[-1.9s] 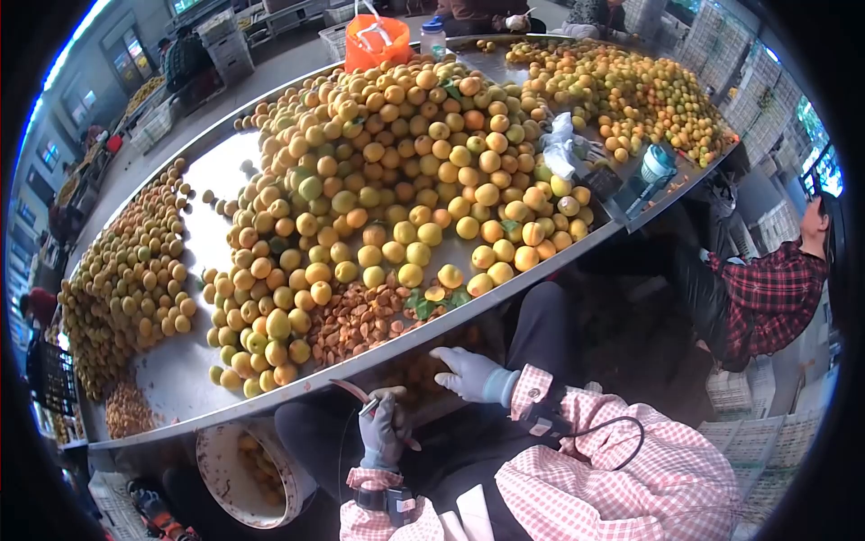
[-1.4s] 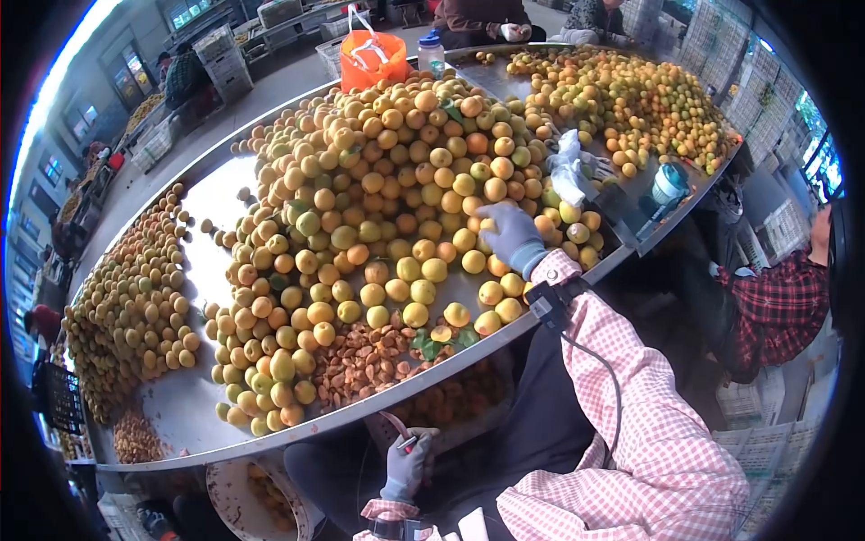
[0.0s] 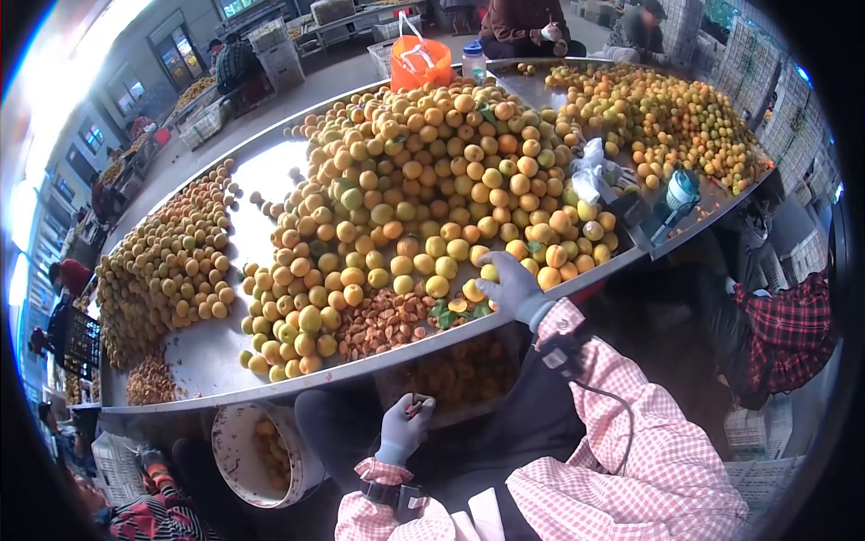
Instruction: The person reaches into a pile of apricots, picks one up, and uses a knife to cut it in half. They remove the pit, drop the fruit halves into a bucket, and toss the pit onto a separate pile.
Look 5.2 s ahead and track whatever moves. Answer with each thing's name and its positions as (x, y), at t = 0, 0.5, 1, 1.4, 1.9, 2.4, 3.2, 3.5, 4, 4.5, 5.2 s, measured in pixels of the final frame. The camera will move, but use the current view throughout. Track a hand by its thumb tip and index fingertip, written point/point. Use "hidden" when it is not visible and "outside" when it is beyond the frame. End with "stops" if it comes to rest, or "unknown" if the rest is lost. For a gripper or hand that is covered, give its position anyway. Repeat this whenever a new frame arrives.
red-handled knife: (414, 404) (431, 405) (433, 395) (448, 418) (455, 426) (462, 418) (469, 442) (461, 448) (467, 459) (471, 433) (448, 433)
yellow apricot: hidden (454, 246) (468, 402) (474, 396) (484, 424) (481, 431) (495, 445) (490, 449) (489, 460) (488, 438) (501, 411)
left hand: (432, 401)/(432, 406) (446, 404)/(437, 410) (440, 396)/(432, 390) (461, 430)/(461, 427) (452, 432)/(445, 421) (448, 428)/(444, 408) (480, 465)/(467, 445) (474, 471)/(459, 451) (489, 483)/(473, 458) (484, 450)/(473, 434) (467, 446)/(452, 415)
right hand: (480, 284)/(481, 267) (461, 256)/(449, 237) (460, 393)/(450, 380) (481, 380)/(457, 385) (463, 431)/(462, 419) (463, 445)/(459, 423) (479, 460)/(478, 442) (478, 478)/(478, 439) (482, 493)/(472, 454) (467, 455)/(480, 423) (494, 436)/(489, 391)

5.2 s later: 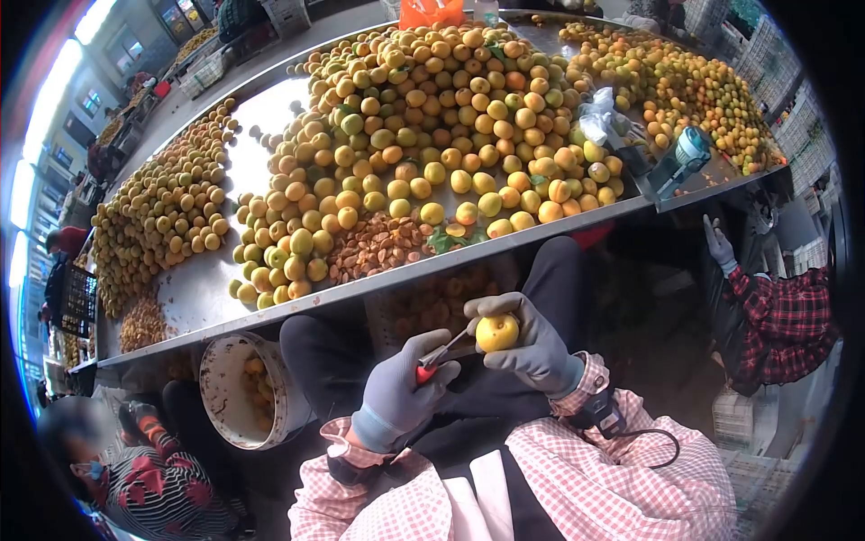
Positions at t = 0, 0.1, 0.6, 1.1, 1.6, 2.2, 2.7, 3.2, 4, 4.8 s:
red-handled knife: (437, 357) (444, 366) (447, 382) (449, 383) (452, 354) (441, 352) (441, 351) (434, 344) (381, 335) (458, 381)
yellow apricot: (496, 333) (496, 337) (487, 356) (482, 360) (477, 333) (470, 329) (460, 335) (444, 325) (461, 307) (462, 368)
left hand: (457, 374)/(442, 336) (460, 379)/(448, 344) (456, 395)/(453, 368) (451, 394)/(452, 368) (459, 372)/(452, 360) (448, 369)/(441, 360) (439, 365)/(429, 355) (443, 356)/(431, 354) (412, 345)/(410, 339) (473, 386)/(467, 326)
right hand: (487, 362)/(483, 309) (484, 368)/(484, 318) (475, 390)/(480, 338) (468, 393)/(474, 345) (469, 355)/(459, 312) (480, 335)/(465, 305) (464, 342)/(453, 316) (465, 317)/(444, 317) (477, 290)/(447, 308) (458, 331)/(444, 340)

